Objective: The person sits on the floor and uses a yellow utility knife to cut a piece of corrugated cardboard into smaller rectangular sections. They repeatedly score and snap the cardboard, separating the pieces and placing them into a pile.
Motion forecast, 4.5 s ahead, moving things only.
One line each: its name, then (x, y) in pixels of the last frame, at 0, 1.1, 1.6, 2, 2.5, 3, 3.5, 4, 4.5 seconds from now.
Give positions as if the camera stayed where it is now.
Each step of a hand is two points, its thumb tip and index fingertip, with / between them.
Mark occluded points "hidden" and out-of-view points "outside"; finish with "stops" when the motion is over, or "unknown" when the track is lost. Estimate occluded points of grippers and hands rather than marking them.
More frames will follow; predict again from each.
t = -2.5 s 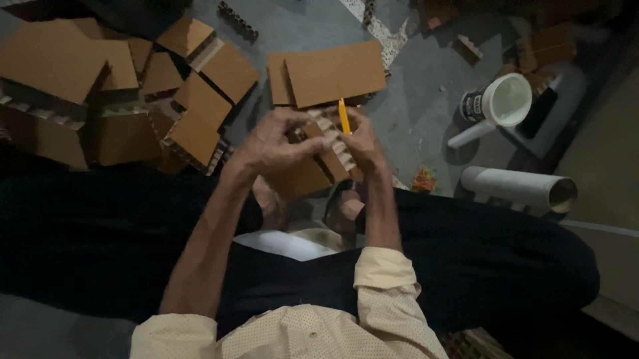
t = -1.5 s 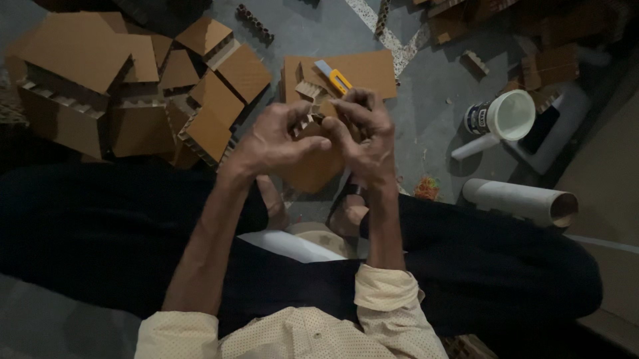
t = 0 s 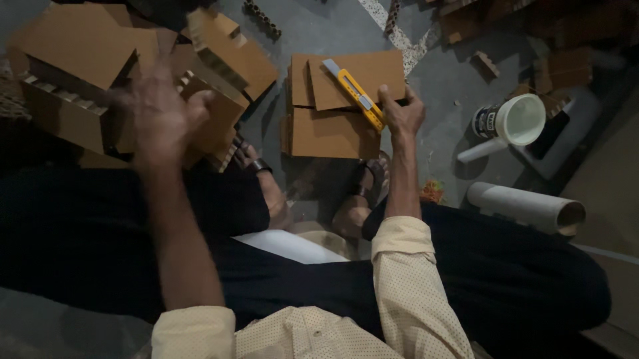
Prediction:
yellow utility knife: (356, 95) (356, 95) (356, 95) (356, 95) (356, 95) (356, 95) (356, 95) (371, 104) (390, 125)
folded honeycomb cardboard piece: (215, 60) (210, 84) stops
folded honeycomb cardboard piece: (357, 79) (372, 105) (333, 94) (328, 95) (334, 97) (331, 89) (177, 59) (168, 42) hidden
narrow cardboard offcut strip: hidden hidden hidden hidden (385, 89) (418, 25) hidden hidden hidden
left hand: (213, 98)/(161, 42) (358, 126)/(366, 102) (350, 100)/(338, 94) (332, 123)/(341, 102) (334, 123)/(342, 105) (306, 117)/(310, 80) (172, 77)/(116, 44) (310, 143)/(311, 82) (316, 158)/(318, 96)
right hand: (384, 89)/(394, 85) (418, 90)/(394, 83) (347, 115)/(349, 81) (348, 113)/(348, 87) (393, 79)/(377, 90) (443, 84)/(444, 63) (347, 107)/(364, 84) (364, 116)/(372, 106) (365, 138)/(382, 145)

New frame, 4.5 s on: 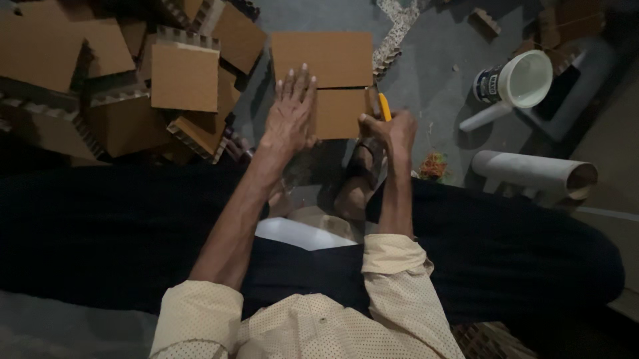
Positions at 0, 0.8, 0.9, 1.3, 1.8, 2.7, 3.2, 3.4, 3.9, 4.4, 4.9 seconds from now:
yellow utility knife: (383, 105) (387, 80) (387, 80) (380, 82) (382, 81) (382, 79) (383, 77) (382, 78) (323, 42) (322, 45) (323, 134)
left hand: (314, 142)/(311, 77) (314, 141)/(311, 78) (314, 139)/(312, 78) (316, 144)/(311, 78) (318, 123)/(312, 79) (310, 111)/(304, 83) (319, 123)/(303, 75) (317, 140)/(307, 82) (307, 120)/(311, 81) (306, 120)/(311, 83) (312, 137)/(306, 82)
right hand: (364, 117)/(383, 123) (358, 92)/(376, 75) (360, 92)/(376, 77) (360, 93)/(372, 77) (362, 94)/(375, 77) (360, 94)/(375, 75) (362, 92)/(375, 78) (363, 92)/(378, 75) (354, 57)/(333, 43) (340, 45)/(329, 57) (332, 155)/(331, 132)

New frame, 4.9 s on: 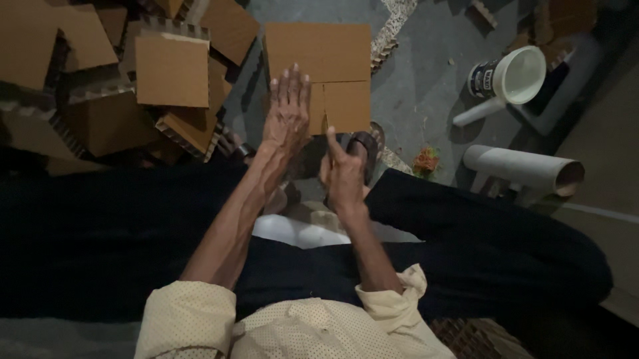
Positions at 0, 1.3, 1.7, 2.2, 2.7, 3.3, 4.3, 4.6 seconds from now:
yellow utility knife: (327, 135) (333, 135) (333, 139) (328, 139) (328, 143) (337, 65) (339, 53) (338, 51)
left hand: (308, 131)/(303, 74) (312, 133)/(306, 75) (305, 116)/(305, 74) stops
right hand: (329, 151)/(329, 128) (333, 146)/(334, 120) (334, 151)/(333, 124) (326, 153)/(331, 125) (323, 165)/(328, 138) (338, 74)/(345, 50) (343, 66)/(345, 41) (343, 65)/(344, 41)

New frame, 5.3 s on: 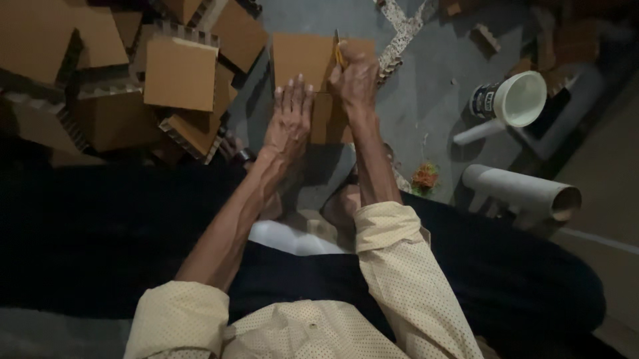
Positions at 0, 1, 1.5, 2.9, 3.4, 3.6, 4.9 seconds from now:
yellow utility knife: (338, 55) (338, 113) (338, 135) (351, 169) (342, 64) (341, 64) (341, 153)
left hand: (300, 124)/(306, 87) (300, 127)/(301, 88) (310, 146)/(303, 86) (310, 134)/(303, 91) (305, 133)/(308, 89) (309, 131)/(310, 86) (315, 137)/(310, 86)
right hand: (346, 64)/(338, 50) (343, 121)/(339, 103) (342, 145)/(342, 123) (355, 170)/(354, 154) (346, 77)/(352, 53) (346, 77)/(349, 52) (344, 162)/(344, 139)

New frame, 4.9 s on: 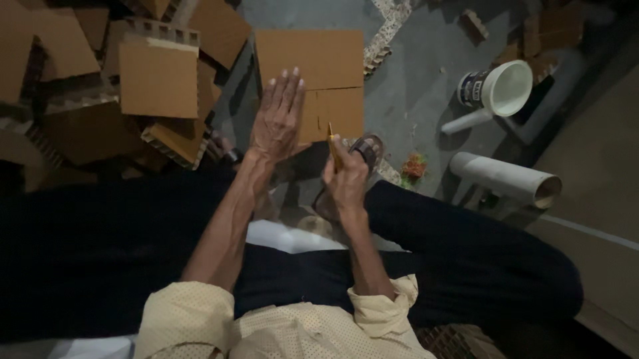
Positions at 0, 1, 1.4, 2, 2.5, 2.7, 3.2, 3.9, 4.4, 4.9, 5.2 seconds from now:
yellow utility knife: (333, 149) (321, 57) (318, 51) (325, 134) (326, 138) (323, 142) (325, 151) (373, 150) (359, 172) (371, 136) (412, 123)
folded honeycomb cardboard piece: (315, 116) (315, 116) (315, 116) (315, 116) (315, 116) (315, 116) (315, 116) (324, 110) (332, 144) (325, 140) (332, 148)
left hand: (306, 133)/(298, 81) (306, 132)/(296, 72) (294, 121)/(300, 73) (300, 114)/(297, 69) (304, 131)/(296, 73) (294, 117)/(296, 70) (302, 124)/(297, 69) (311, 144)/(309, 74) (353, 122)/(345, 110) (337, 120)/(331, 126) (334, 143)/(335, 133)
right hand: (336, 158)/(336, 134) (322, 67)/(328, 39) (324, 64)/(323, 41) (332, 141)/(327, 136) (325, 146)/(329, 126) (319, 155)/(319, 134) (324, 164)/(330, 142) (366, 118)/(372, 121) (373, 120)/(358, 118) (345, 120)/(358, 109) (404, 101)/(389, 119)

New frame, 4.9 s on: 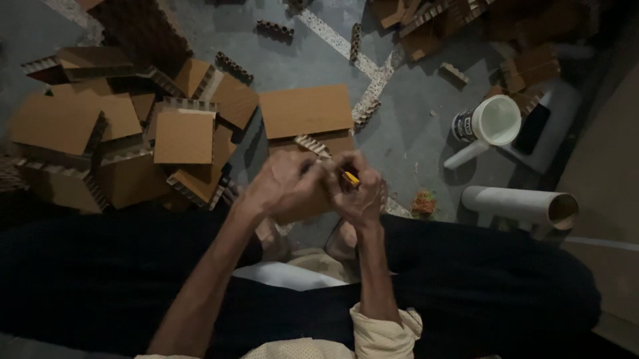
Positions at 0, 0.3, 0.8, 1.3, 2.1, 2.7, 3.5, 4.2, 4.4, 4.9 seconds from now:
yellow utility knife: (350, 178) (394, 165) (402, 120) (364, 155) (385, 169) (343, 164) (370, 155) (354, 191) (373, 160) (353, 137)
folded honeycomb cardboard piece: (310, 184) (315, 191) (268, 134) (173, 127) stops
folded honeycomb cardboard piece: (332, 144) (332, 144) (332, 144) (332, 144) (333, 149) (307, 169) (184, 96) (94, 126) stops
narrow cardboard offcut strip: hidden hidden hidden hidden hidden hidden (335, 148) (254, 37) stops
left hand: (318, 168)/(317, 173) (317, 187)/(319, 179) (257, 146)/(253, 115) (279, 137)/(263, 89) (328, 165)/(316, 124) (316, 142)/(310, 145) (152, 125)/(148, 99) (297, 155)/(290, 100) (308, 170)/(276, 115) (289, 153)/(263, 118)
right hand: (325, 167)/(337, 157) (382, 147)/(374, 164) (376, 108)/(378, 114) (344, 163)/(354, 156) (384, 140)/(366, 147) (325, 149)/(332, 144) (345, 145)/(343, 144) (368, 151)/(361, 149) (353, 148)/(371, 140) (330, 140)/(350, 119)

